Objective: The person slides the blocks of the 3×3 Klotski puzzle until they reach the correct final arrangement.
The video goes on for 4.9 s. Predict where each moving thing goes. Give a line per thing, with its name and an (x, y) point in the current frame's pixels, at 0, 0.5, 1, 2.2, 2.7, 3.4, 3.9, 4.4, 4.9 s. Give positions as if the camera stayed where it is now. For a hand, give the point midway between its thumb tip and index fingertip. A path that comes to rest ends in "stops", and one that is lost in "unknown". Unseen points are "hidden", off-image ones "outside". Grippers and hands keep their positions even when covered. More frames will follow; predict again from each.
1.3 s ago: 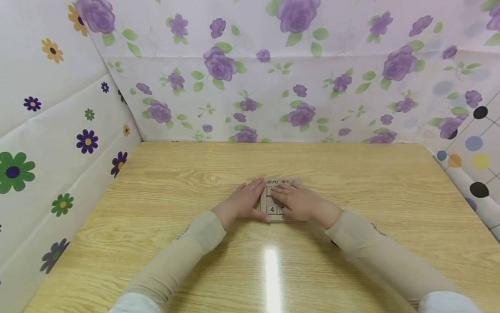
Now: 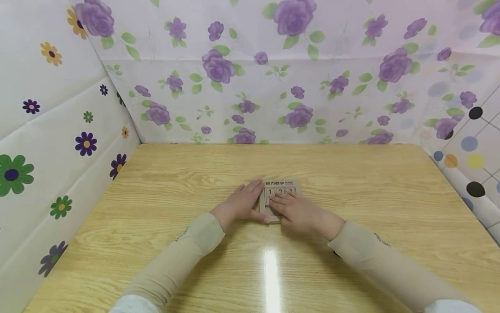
wooden number 7 tile: hidden (281, 210) (276, 211) (271, 211) stops
wooden number 8 tile: hidden (292, 201) (292, 201) (292, 201) (292, 201) (292, 201) (293, 210) stops
right hand: (271, 208) (285, 215) (280, 217) (298, 216) (288, 217) (294, 207) (295, 216) (287, 209) (285, 207)

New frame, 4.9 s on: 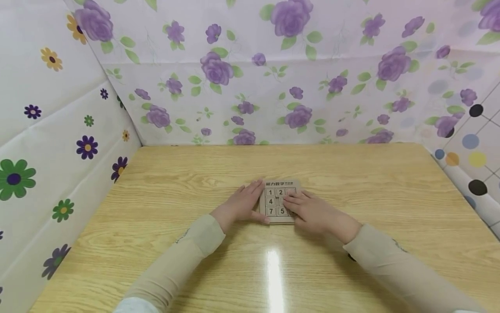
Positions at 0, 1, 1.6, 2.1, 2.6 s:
right hand: (285, 207) (288, 219) (282, 215) (280, 209) unknown

